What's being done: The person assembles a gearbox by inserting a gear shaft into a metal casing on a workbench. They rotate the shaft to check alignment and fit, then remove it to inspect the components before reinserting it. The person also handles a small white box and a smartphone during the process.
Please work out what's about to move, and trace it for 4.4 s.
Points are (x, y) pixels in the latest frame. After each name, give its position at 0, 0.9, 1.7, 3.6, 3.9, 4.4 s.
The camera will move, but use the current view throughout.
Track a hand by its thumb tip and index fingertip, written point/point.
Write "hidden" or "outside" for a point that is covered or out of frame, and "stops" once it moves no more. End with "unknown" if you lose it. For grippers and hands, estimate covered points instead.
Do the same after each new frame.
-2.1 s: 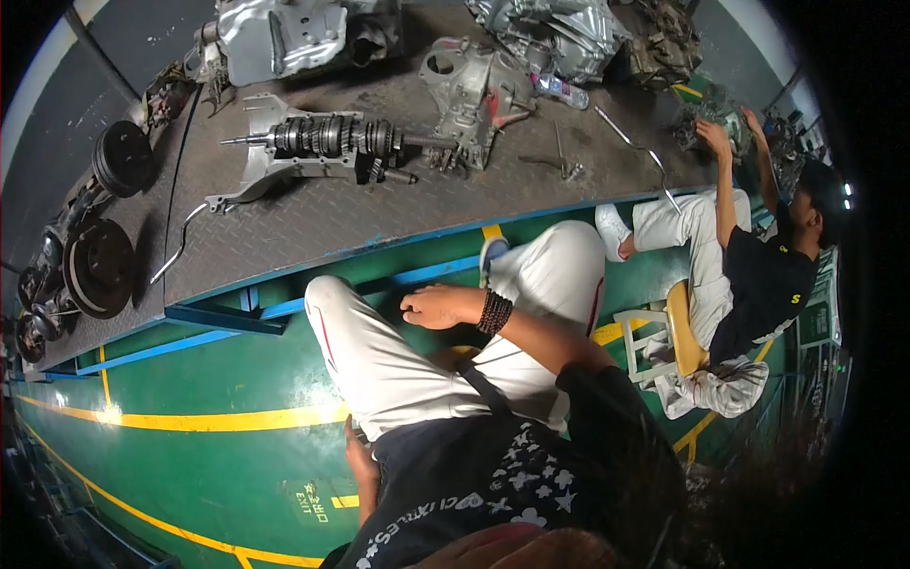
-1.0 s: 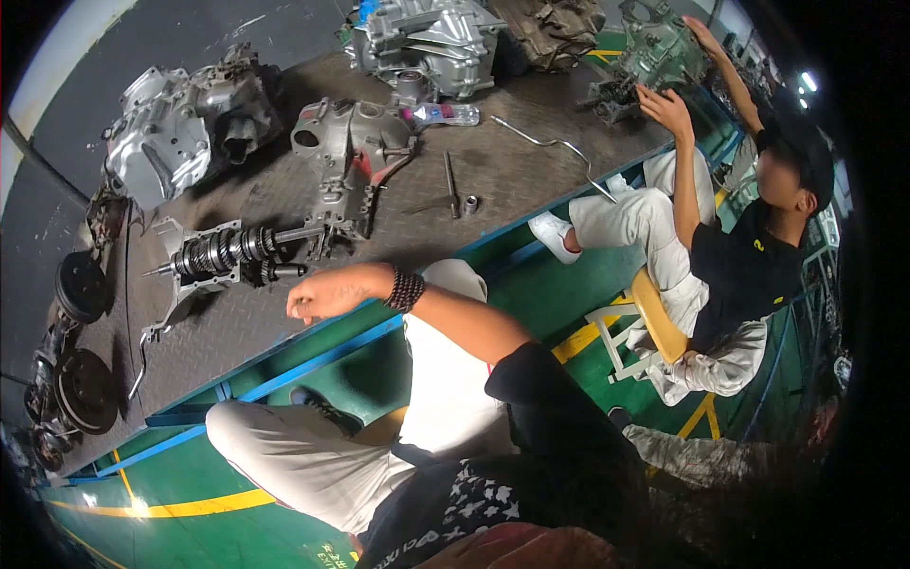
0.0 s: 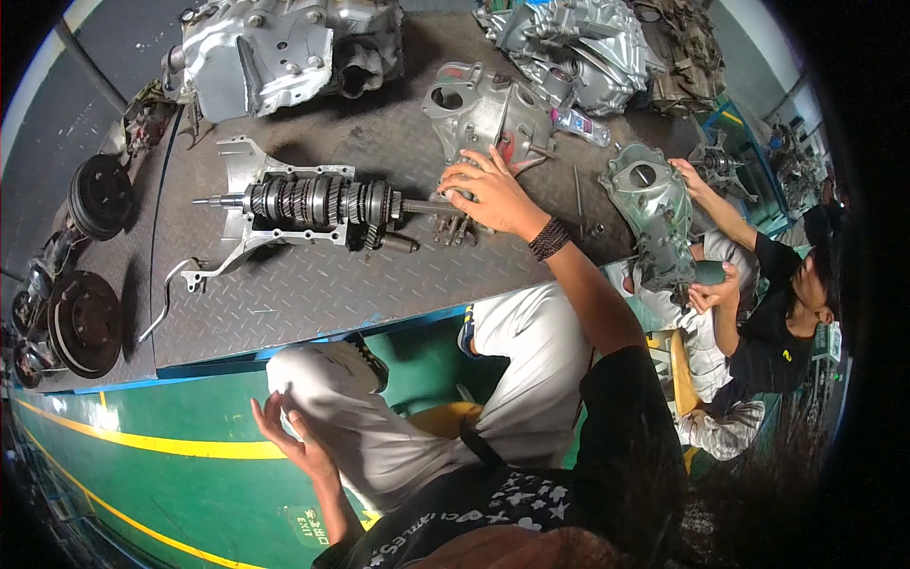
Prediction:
silver tapered gearbox housing: (481, 135) (491, 143) (519, 146) (522, 165) stops
small gear on a short shaft: (388, 240) (388, 240) (388, 240) (386, 234) (375, 232) (370, 231)
left hand: (291, 415)/(252, 402) (283, 448)/(260, 432) (238, 332)/(217, 302) (278, 263)/(259, 234) (281, 265)/(263, 243) (269, 268)/(252, 246)
right hand: (451, 197)/(448, 190) (482, 194)/(467, 193) (554, 192)/(546, 169) (390, 246)/(395, 233) (379, 243)/(385, 236) (374, 242)/(377, 235)

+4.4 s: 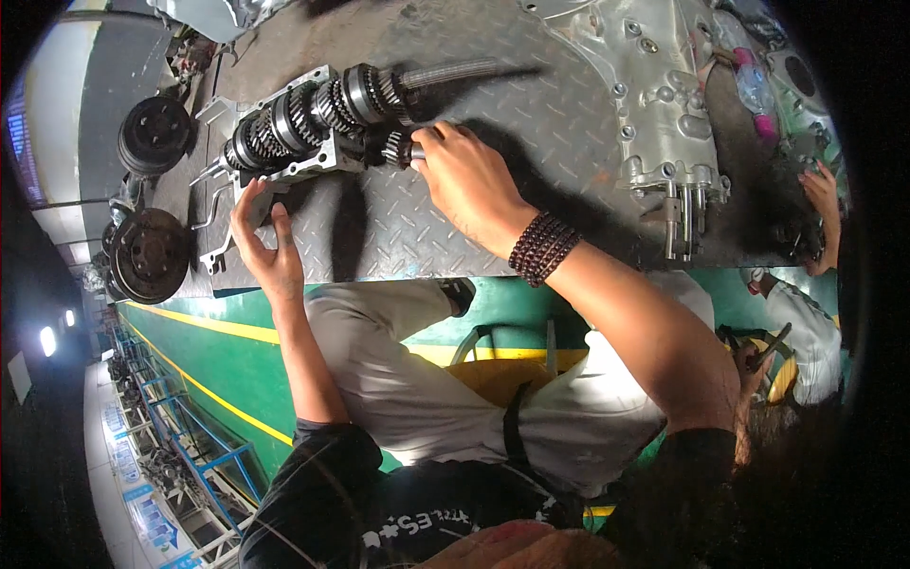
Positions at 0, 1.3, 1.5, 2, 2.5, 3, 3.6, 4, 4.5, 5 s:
small gear on a short shaft: (408, 149) (392, 139) (402, 140) (386, 130) (392, 132) (394, 123) (395, 132) (388, 121) (389, 112) (398, 117)
left hand: (281, 204)/(256, 182) (295, 205)/(267, 178) (299, 200)/(269, 173) (299, 199)/(266, 173) (296, 197)/(264, 171) (296, 200)/(265, 173) (300, 211)/(266, 183) (300, 210)/(264, 180) (308, 208)/(274, 176) (314, 211)/(279, 175)
right hand: (421, 162)/(429, 151) (382, 146)/(383, 152) (390, 131)/(387, 146) (378, 116)/(382, 123) (384, 115)/(377, 131) (386, 108)/(381, 131) (394, 115)/(384, 143) (381, 110)/(379, 126) (382, 108)/(380, 119) (394, 105)/(388, 126)

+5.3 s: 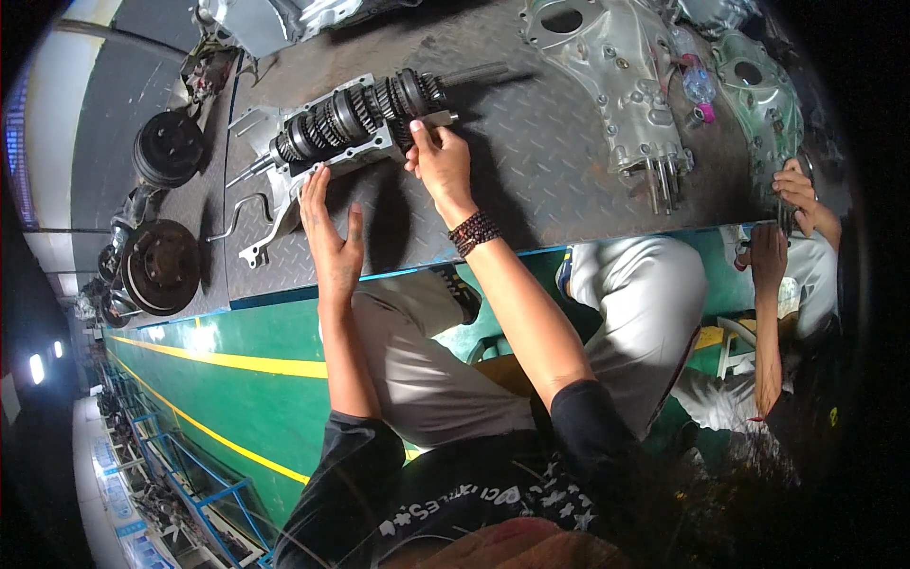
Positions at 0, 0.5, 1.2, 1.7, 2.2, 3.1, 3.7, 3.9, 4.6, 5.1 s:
small gear on a short shaft: (425, 124) (423, 116) (417, 114) (424, 116) (461, 129) hidden hidden hidden (577, 86) (577, 86)
left hand: (359, 203)/(325, 171) (360, 201)/(327, 168) (353, 196)/(322, 165) (361, 200)/(331, 165) (363, 200)/(333, 164) (362, 198)/(326, 165) (282, 167)/(281, 158) (278, 168)/(281, 163) (263, 170)/(258, 152) (257, 175)/(247, 175)
right hand: (412, 122)/(411, 141) (405, 115)/(410, 137) (392, 114)/(401, 120) (412, 117)/(411, 125) (454, 128)/(458, 136) (537, 94)/(552, 65) (469, 87)/(474, 76) (464, 84)/(468, 79) (439, 89)/(441, 82) (431, 94)/(433, 85)

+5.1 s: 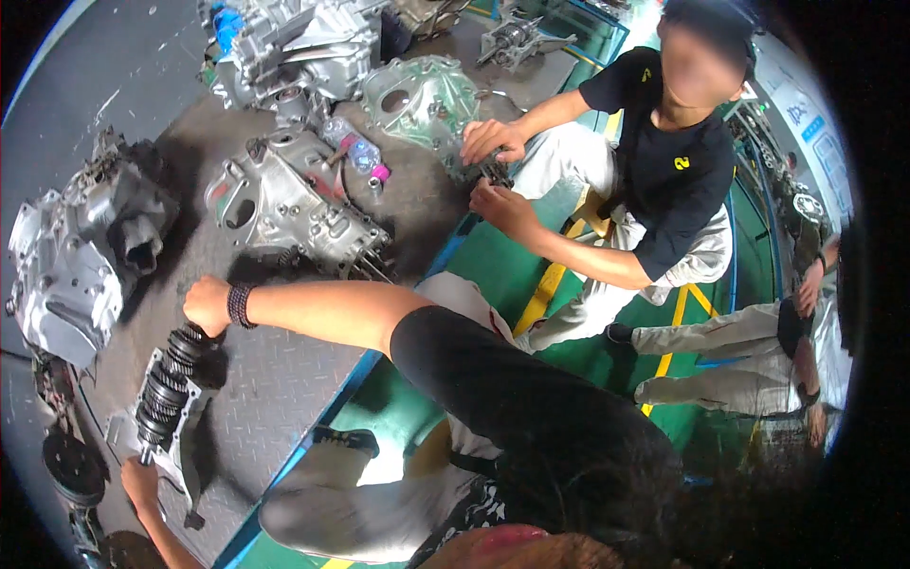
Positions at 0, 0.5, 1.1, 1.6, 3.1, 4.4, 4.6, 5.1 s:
long shaft with stacked gears: (171, 384) (169, 387) (166, 391) (172, 381) (183, 363) (172, 377) stops
left hand: (147, 461)/(140, 464) (146, 466)/(143, 463) (147, 457)/(140, 458) (141, 451)/(135, 444) (148, 408)/(116, 390) (157, 348)/(145, 341) stops
right hand: (208, 327)/(204, 318) (209, 326)/(207, 315) (203, 327)/(200, 318) (212, 323)/(211, 308) (225, 313)/(206, 297) (195, 357)/(169, 336) stops

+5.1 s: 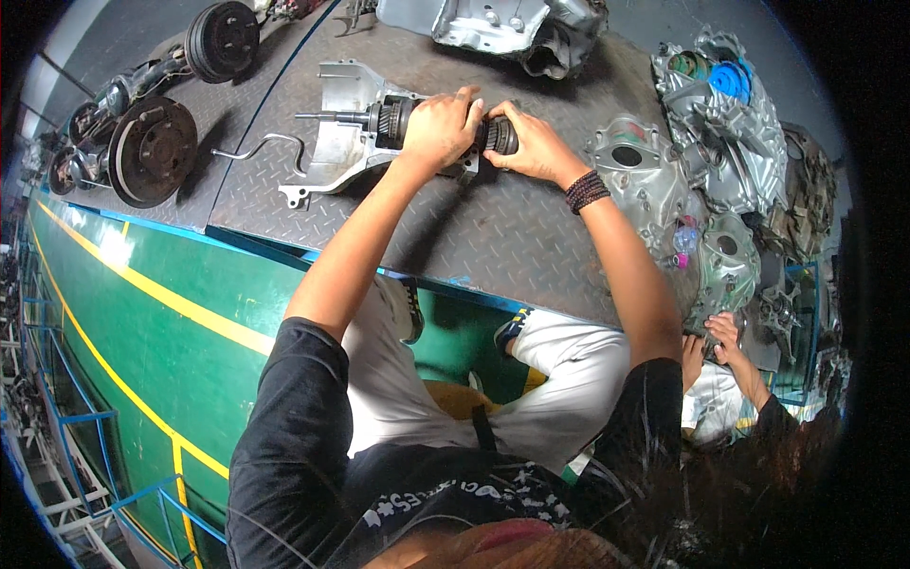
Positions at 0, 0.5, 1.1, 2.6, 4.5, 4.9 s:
left hand: (481, 105)/(472, 90) (456, 99)/(458, 84) (408, 104)/(412, 92) (483, 138)/(476, 108) (338, 134)/(343, 106) (329, 121)/(340, 100)
right hand: (488, 153)/(495, 117) (489, 155)/(493, 114) (487, 152)/(486, 116) (522, 157)/(526, 153) (534, 157)/(539, 156) (534, 154)/(541, 158)

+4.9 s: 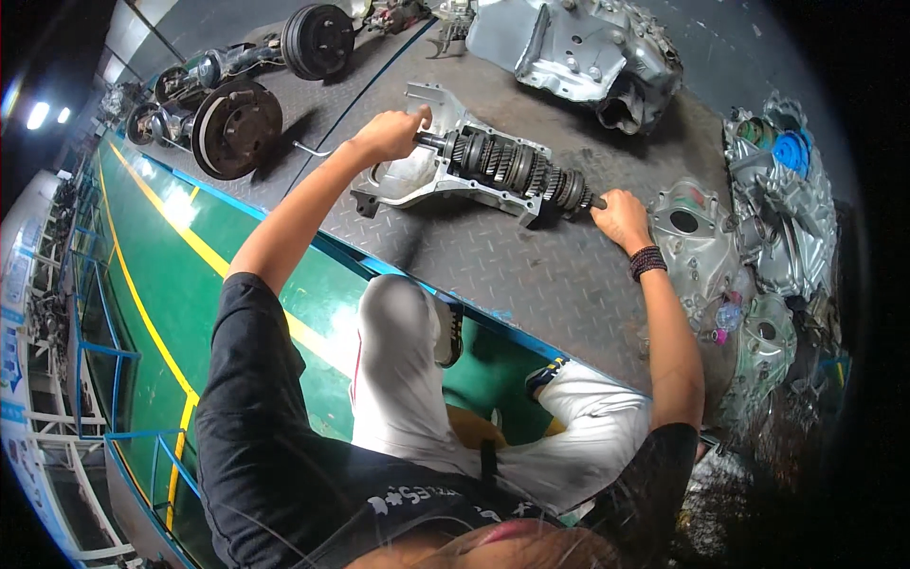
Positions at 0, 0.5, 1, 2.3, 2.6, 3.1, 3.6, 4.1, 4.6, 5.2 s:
long shaft with stacked gears: (512, 166) (515, 167) (514, 166) (542, 175) stops
left hand: (411, 139)/(423, 121) (408, 133)/(424, 108) (380, 145)/(412, 86) (539, 413)/(562, 388) (538, 413)/(568, 392) (533, 415)/(566, 394) (536, 417)/(573, 397) (537, 412)/(571, 391) stops
right hand: (598, 207)/(604, 212) (598, 215)/(603, 215) (587, 214)/(599, 184) (506, 409)/(490, 393) (494, 401)/(478, 381) (498, 402)/(477, 381) (505, 403)/(475, 386) (491, 407)/(479, 383) (495, 408)/(485, 388) (495, 408)/(488, 388)

